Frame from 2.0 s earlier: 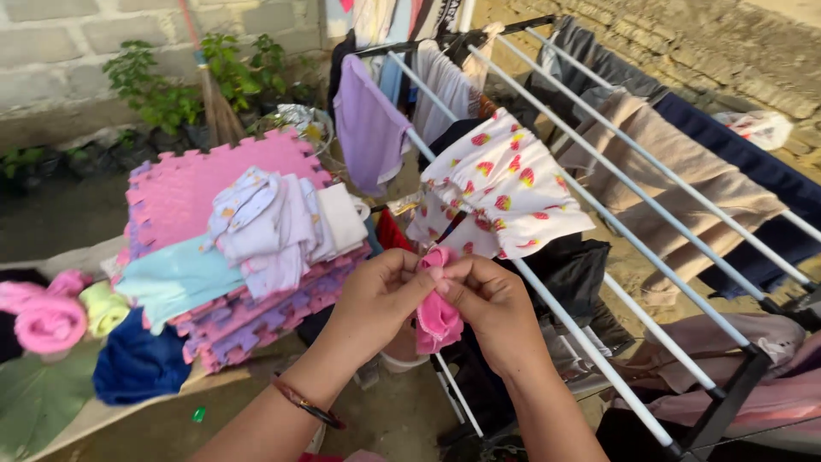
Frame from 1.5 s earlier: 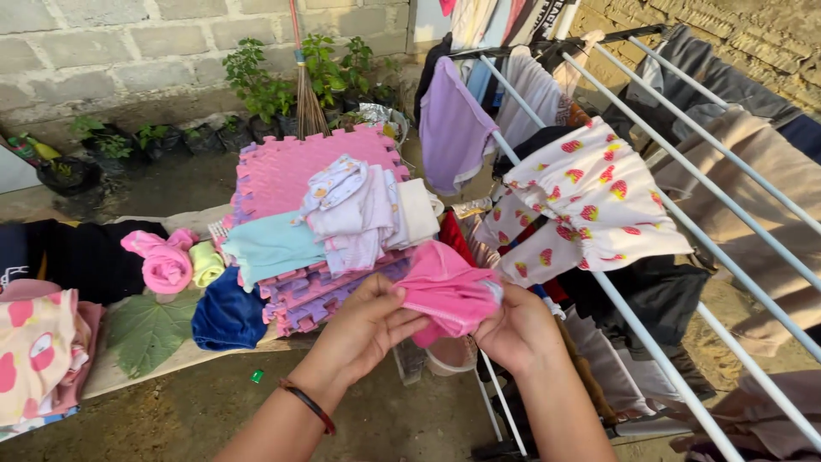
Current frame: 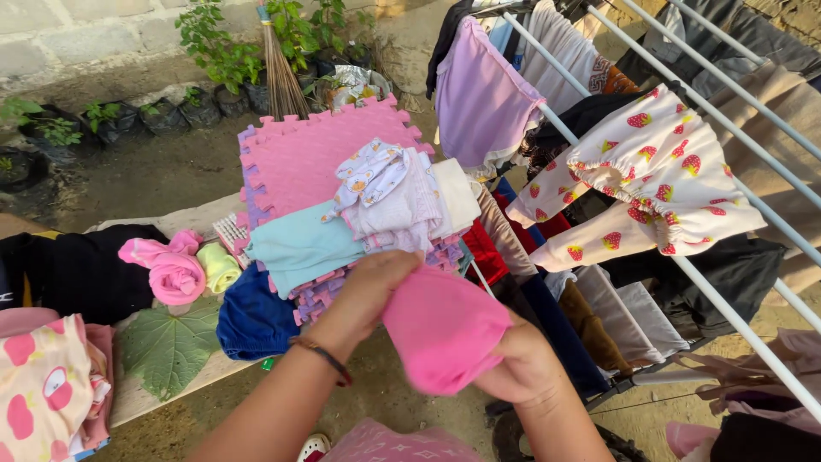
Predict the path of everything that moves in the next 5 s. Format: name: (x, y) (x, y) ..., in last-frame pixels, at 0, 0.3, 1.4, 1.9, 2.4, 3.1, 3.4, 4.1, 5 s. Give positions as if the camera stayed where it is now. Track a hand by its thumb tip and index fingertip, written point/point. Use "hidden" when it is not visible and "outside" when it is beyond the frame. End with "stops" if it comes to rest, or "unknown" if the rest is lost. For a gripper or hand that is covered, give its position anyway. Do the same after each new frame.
pink baby hat: (443, 329) (447, 323) (404, 195) (399, 210) (367, 170) (391, 50) (374, 127) (375, 114) (375, 114)
bundle of white patterned baby clothes: (389, 195) (389, 195) (389, 195) (389, 195) (339, 200) (364, 92) (349, 151) (334, 141) (334, 141)
light blue folded garment: (303, 246) (303, 246) (303, 246) (303, 246) (303, 246) (316, 179) (313, 193) (294, 185) (94, 286)
left hand: (423, 261)/(426, 284) (487, 332)/(489, 323) (350, 121)/(330, 88) (393, 191)/(326, 151) (361, 140)/(356, 152) (347, 221)/(308, 171) (329, 199)/(292, 175) (296, 168)/(254, 163) (151, 285)/(108, 238)
right hand: (486, 325)/(449, 290) (499, 349)/(432, 304) (466, 239)/(457, 218) (431, 222)/(466, 209) (373, 157)/(372, 148) (409, 72)/(388, 73) (383, 123)/(389, 120) (432, 152)/(454, 135) (221, 258)/(222, 247)

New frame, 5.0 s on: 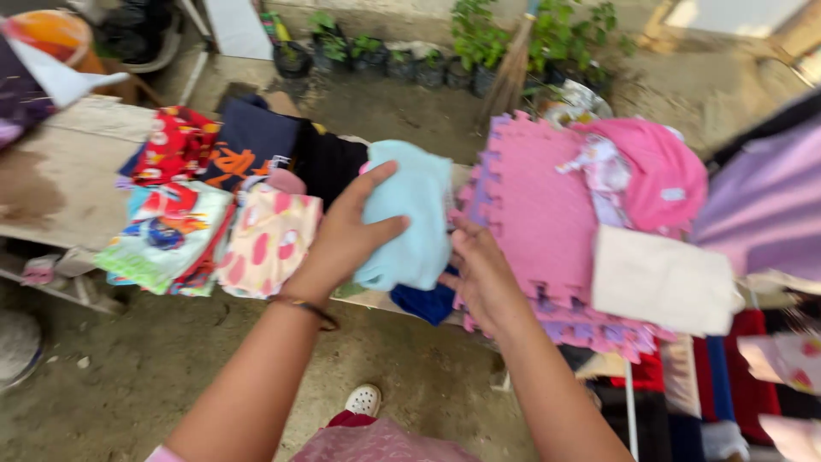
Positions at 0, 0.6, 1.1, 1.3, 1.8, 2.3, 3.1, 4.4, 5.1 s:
light blue folded garment: (405, 216) (163, 233) (199, 209) hidden hidden hidden hidden hidden hidden
white strawberry-print baby pants: (789, 385) (789, 385) (789, 385) (789, 385) outside hidden outside outside outside
left hand: (405, 223)/(394, 169) (170, 251)/(174, 205) (349, 192)/(360, 159) (515, 230)/(541, 210) outside unknown
right hand: (463, 231)/(455, 218) (306, 236)/(303, 219) (478, 212)/(471, 199) (679, 294)/(674, 277) outside unknown

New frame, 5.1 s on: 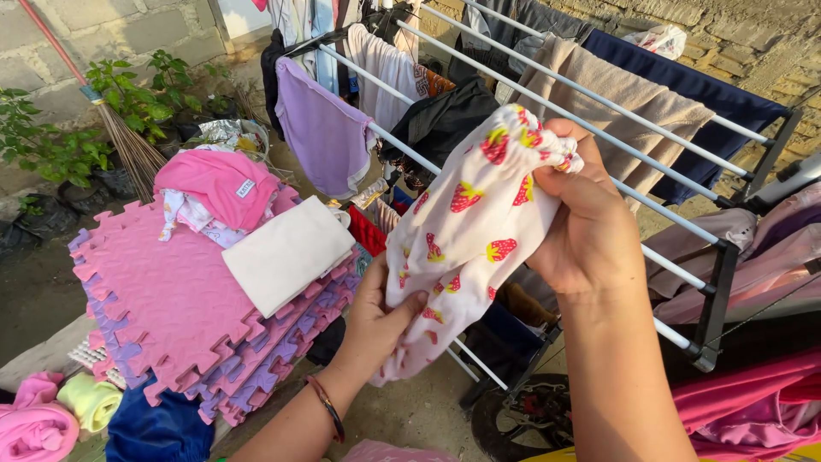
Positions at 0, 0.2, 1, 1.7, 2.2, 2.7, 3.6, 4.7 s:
white strawberry-print baby pants: (468, 237) (466, 235) (372, 293) (371, 296) (402, 293) (387, 311) (228, 333) (176, 239)
left hand: (430, 300)/(416, 256) (416, 293)/(412, 267) (322, 254)/(345, 242) (361, 282)/(320, 220) (385, 292)/(315, 236) (401, 345)/(380, 303) (143, 292)/(214, 287) (134, 230)/(121, 206)
right hand: (537, 168)/(546, 124) (542, 168)/(528, 127) (401, 277)/(425, 186) (388, 300)/(388, 239) (405, 269)/(422, 258) (379, 249)/(392, 240) (266, 338)/(239, 345) (165, 253)/(173, 232)

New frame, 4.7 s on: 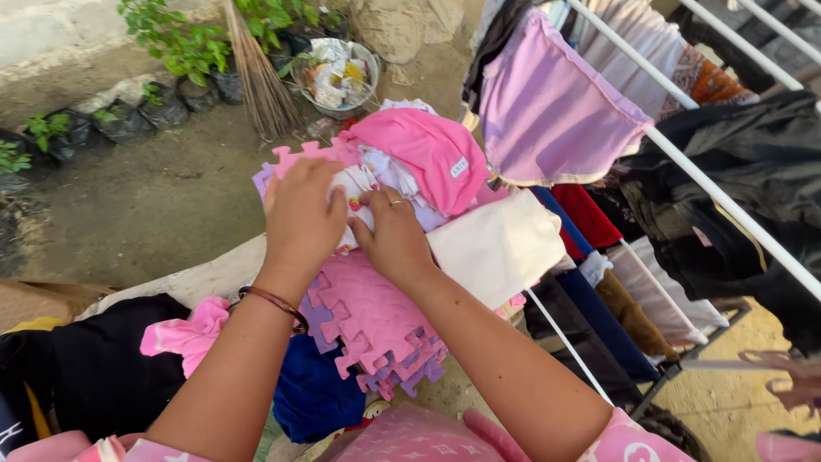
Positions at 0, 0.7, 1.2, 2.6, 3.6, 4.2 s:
white strawberry-print baby pants: (353, 199) (317, 206) (327, 211) stops
black striped garment: (738, 205) (738, 205) (758, 188) (641, 432) outside (593, 426)
left hand: (338, 192)/(328, 162) (400, 213)/(382, 169) (744, 314)/(767, 257) outside outside outside
right hand: (357, 221)/(367, 199) (607, 248)/(604, 226) outside outside outside outside

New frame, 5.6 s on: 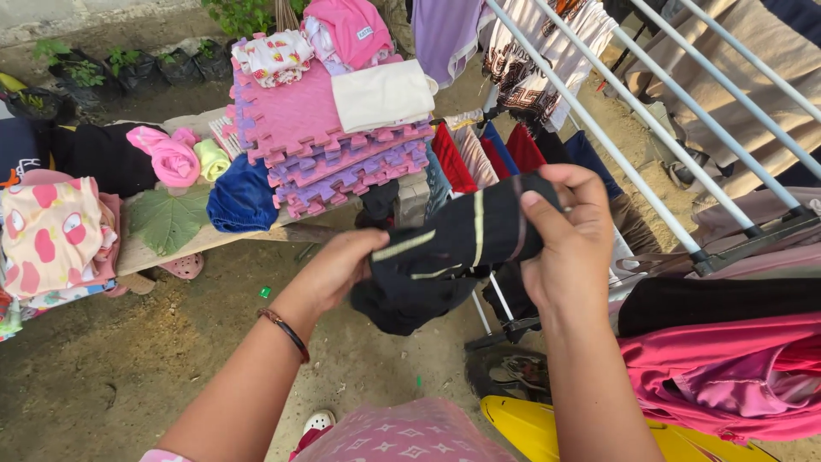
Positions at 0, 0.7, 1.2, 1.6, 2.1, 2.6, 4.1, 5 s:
black striped garment: (443, 257) (406, 270) (450, 231) (456, 274) (426, 292) (481, 266) (441, 279) (442, 298)
left hand: (375, 223)/(397, 229) (429, 213)/(434, 231) (421, 259)/(418, 210) (432, 223)/(426, 207) (471, 249)/(458, 257) (513, 315)/(480, 311) (522, 298)/(531, 302) (375, 235)/(386, 237)
right hand: (526, 196)/(553, 174) (457, 242)/(478, 225) (469, 213)/(470, 211) (467, 237)/(473, 237) (499, 234)/(498, 238) (456, 275)/(449, 262) (516, 293)/(535, 282) (532, 272)/(526, 280)

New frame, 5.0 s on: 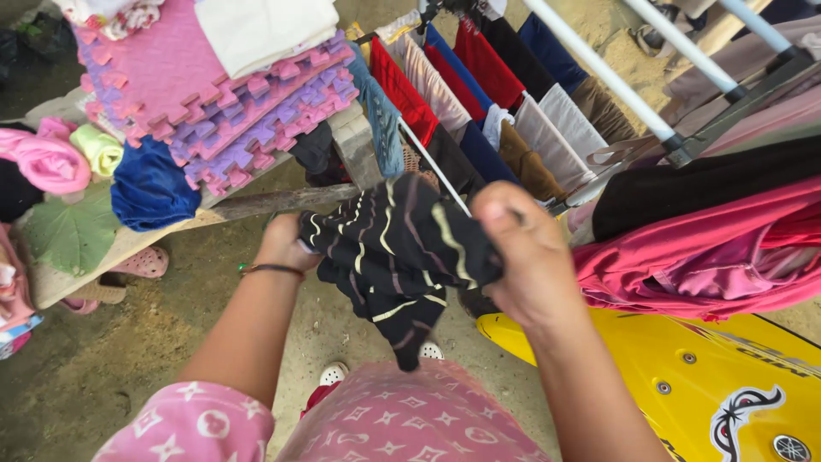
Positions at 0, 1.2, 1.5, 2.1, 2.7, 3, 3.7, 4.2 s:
black striped garment: (398, 250) (450, 219) (418, 223) (382, 215) (434, 243) (408, 207) (373, 243) (342, 227)
left hand: (315, 194)/(328, 192) (314, 175)/(345, 175) (297, 169)/(312, 172) (275, 158)/(259, 149) (405, 182)/(404, 168) (355, 139)/(371, 129) (250, 188)/(262, 184) (221, 136)/(237, 134)
right hand: (480, 208)/(475, 217) (651, 170)/(681, 165) (577, 192)/(605, 191) (529, 195)/(541, 185) (442, 203)/(440, 181) (443, 262)/(444, 242) (471, 239)/(495, 234) (446, 262)/(432, 267)

